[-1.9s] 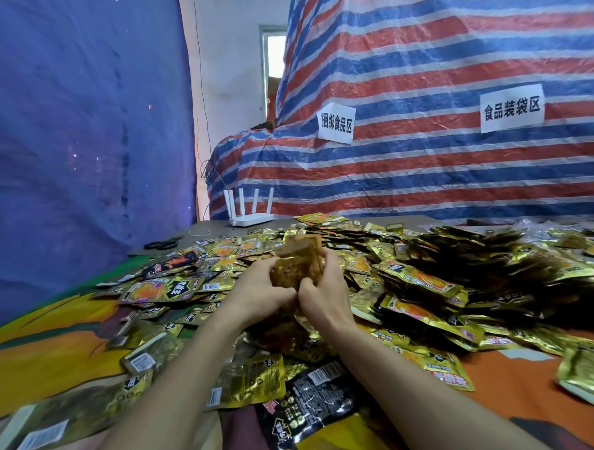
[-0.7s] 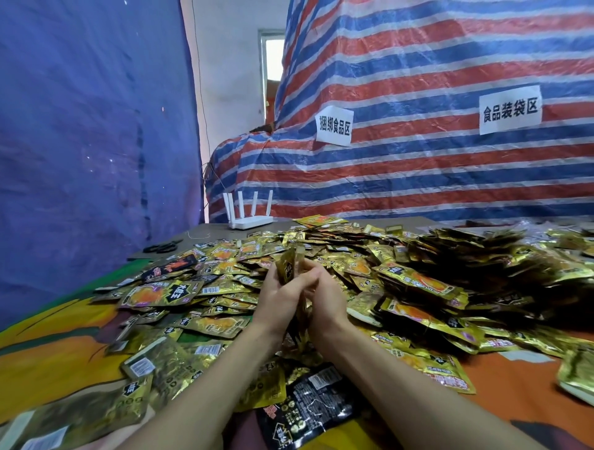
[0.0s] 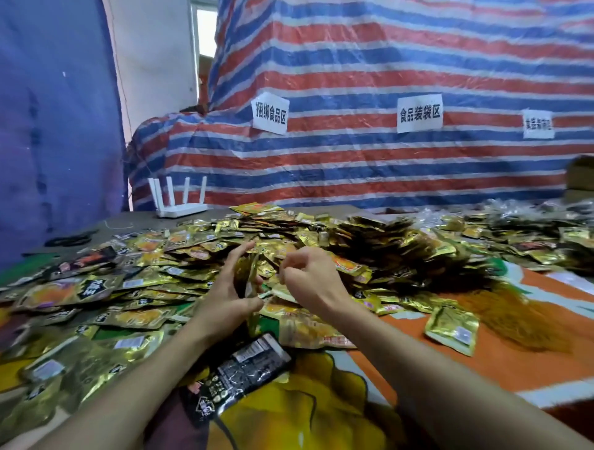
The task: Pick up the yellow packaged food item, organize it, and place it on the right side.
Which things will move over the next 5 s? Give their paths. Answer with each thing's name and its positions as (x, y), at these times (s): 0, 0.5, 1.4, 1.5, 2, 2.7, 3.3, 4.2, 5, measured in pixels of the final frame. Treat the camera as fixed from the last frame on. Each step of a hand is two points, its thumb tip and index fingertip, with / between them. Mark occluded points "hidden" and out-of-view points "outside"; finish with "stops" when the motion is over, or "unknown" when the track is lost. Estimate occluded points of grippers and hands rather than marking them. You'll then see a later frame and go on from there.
bundle of gold snack packets: (247, 278) (255, 276) (236, 284) (236, 288) (233, 295) (218, 283) (235, 277) (307, 227) (295, 250)
left hand: (264, 303)/(262, 240) (271, 304)/(276, 246) (251, 292)/(257, 254) (250, 294)/(264, 265) (246, 296)/(265, 282) (230, 257)/(236, 262) (215, 235)/(241, 255) (220, 241)/(231, 248) (198, 286)/(200, 278)
right hand: (285, 275)/(278, 283) (479, 307)/(472, 307) (337, 269)/(339, 276) (294, 265)/(294, 274) (280, 271)/(280, 275) (266, 273)/(268, 244) (219, 297)/(233, 261) (301, 245)/(313, 225) (293, 264)/(295, 253)

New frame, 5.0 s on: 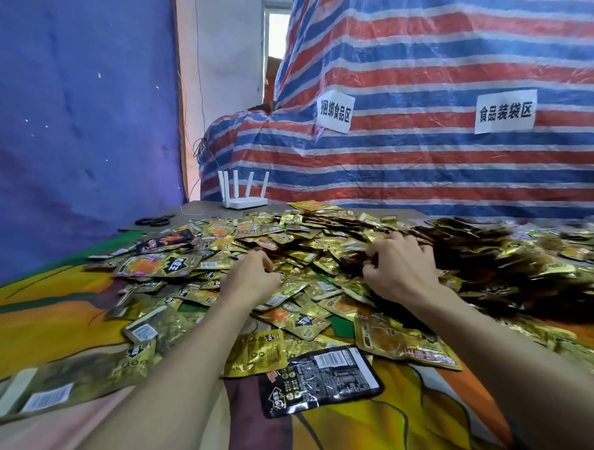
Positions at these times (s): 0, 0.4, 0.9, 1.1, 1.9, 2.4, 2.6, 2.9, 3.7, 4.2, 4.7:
bundle of yellow-gold snack packets: hidden hidden hidden hidden (257, 237) (245, 251) (270, 259) (296, 256) (302, 263) (321, 275) (312, 258)
left hand: (271, 275)/(272, 267) (271, 276)/(271, 269) (269, 292)/(264, 258) (264, 289)/(274, 262) (240, 231)/(239, 231) (247, 237)/(224, 229) (262, 252)/(245, 232) (287, 261)/(288, 249) (294, 275)/(304, 255) (301, 276)/(314, 251) (288, 247)/(290, 238)
right hand: (369, 263)/(370, 252) (366, 267)/(375, 263) (284, 301)/(302, 290) (284, 302)/(302, 296) (300, 297)/(286, 282) (322, 260)/(315, 256) (325, 261)/(324, 248) (326, 247)/(322, 244) (304, 252)/(299, 255) (331, 285)/(318, 278) (329, 258)/(321, 245)

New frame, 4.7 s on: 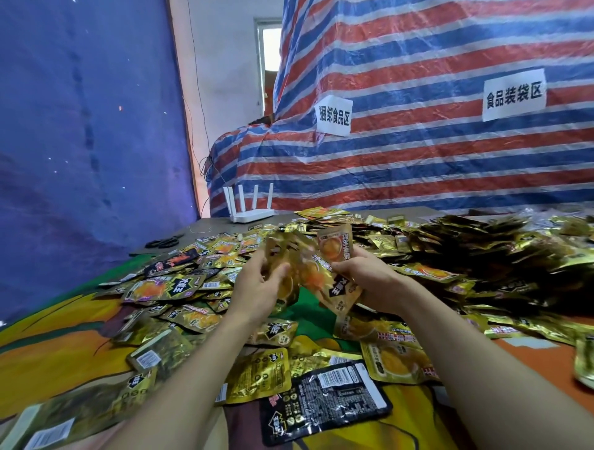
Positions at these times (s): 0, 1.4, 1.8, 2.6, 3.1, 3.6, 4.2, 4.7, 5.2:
bundle of yellow-gold snack packets: (311, 269) (299, 267) (295, 259) (300, 266) (330, 279) (321, 277) (321, 276) (307, 290) (297, 296)
left hand: (286, 261)/(287, 251) (308, 287)/(298, 246) (309, 256)/(288, 231) (321, 294)/(293, 232) (338, 314)/(337, 237) (332, 308)/(336, 240) (330, 306)/(335, 239) (329, 294)/(327, 237) (318, 293)/(321, 281)
right hand: (329, 267)/(320, 255) (306, 236)/(277, 244) (308, 231)/(278, 253) (301, 265)/(291, 264) (420, 287)/(413, 286) outside outside (395, 259)/(389, 268) (331, 270)/(327, 275)

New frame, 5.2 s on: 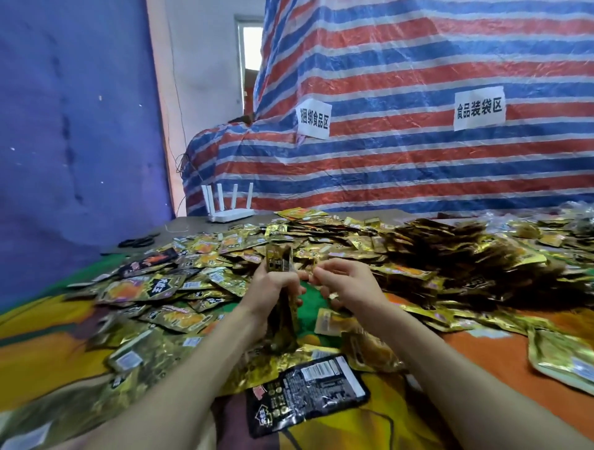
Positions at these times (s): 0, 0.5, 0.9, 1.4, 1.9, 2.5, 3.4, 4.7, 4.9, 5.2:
bundle of yellow-gold snack packets: (281, 295) (285, 292) (282, 293) (289, 286) (256, 274) (283, 270) (343, 244) (382, 256) stops
bunch of snack packets with a black packet: (306, 393) (306, 393) (306, 393) (306, 393) (306, 393) (306, 393) (306, 393) (305, 397) (311, 386) (289, 361)
left hand: (302, 291)/(304, 280) (300, 298)/(292, 278) (295, 295)/(307, 287) (294, 286)/(310, 272) (264, 254)/(241, 249) (281, 242)/(290, 258) (287, 248)/(280, 248) unknown
right hand: (313, 269)/(310, 274) (316, 272)/(314, 278) (319, 275)/(317, 282) (348, 253)/(339, 242) (282, 296)/(288, 267) (273, 290)/(285, 261) (336, 267)/(347, 240) (305, 408)/(297, 336) (304, 404)/(315, 345) (284, 374)/(289, 335)

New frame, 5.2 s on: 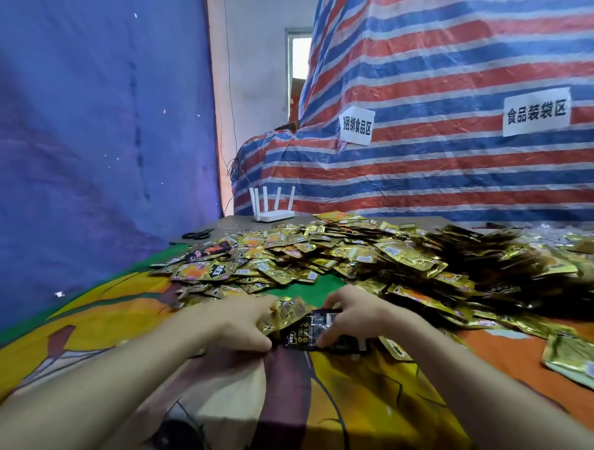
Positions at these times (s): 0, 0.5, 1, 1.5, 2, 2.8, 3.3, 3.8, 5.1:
bunch of snack packets with a black packet: (320, 331) (337, 278) (346, 269) (335, 273) (329, 271) (341, 287) (341, 290) (339, 288) (315, 292)
left hand: (261, 343)/(272, 314) (252, 259)/(243, 248) (303, 272)/(299, 270) (318, 267)/(316, 260) (345, 288)/(325, 264) (350, 310)/(349, 294) (348, 313)/(353, 297) (347, 313)/(350, 299) (335, 297)/(338, 280)
right hand: (315, 343)/(321, 316) (330, 277)/(338, 271) (340, 267)/(349, 258) (335, 268)/(334, 261) (342, 266)/(321, 262) (377, 285)/(373, 277) outside outside (391, 280)/(388, 292)

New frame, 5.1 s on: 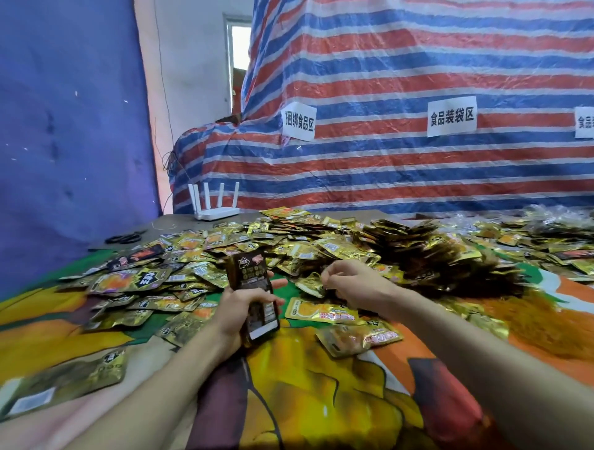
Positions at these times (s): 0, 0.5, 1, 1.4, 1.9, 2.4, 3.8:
bunch of snack packets with a black packet: (253, 295) (252, 299) (256, 303) (240, 293) (249, 299) (253, 306) (265, 283)
left hand: (275, 298)/(277, 280) (268, 302)/(274, 285) (273, 308)/(283, 289) (259, 293)/(268, 275) (268, 290)/(276, 282) (273, 296)/(280, 296) (274, 273)/(285, 282)
right hand: (329, 277)/(326, 289) (285, 285)/(282, 296) (290, 290)/(284, 295) (300, 285)/(297, 286) (298, 274)/(290, 250) (286, 278)/(288, 254) (260, 300)/(271, 266)

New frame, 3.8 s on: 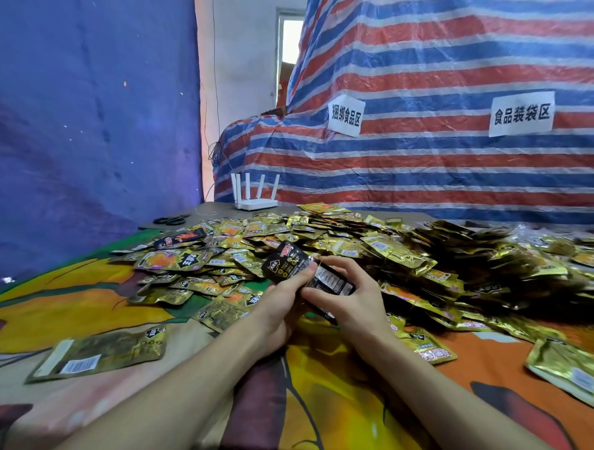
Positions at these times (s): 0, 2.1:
right hand: (304, 294)/(317, 259) (202, 329)/(247, 299)

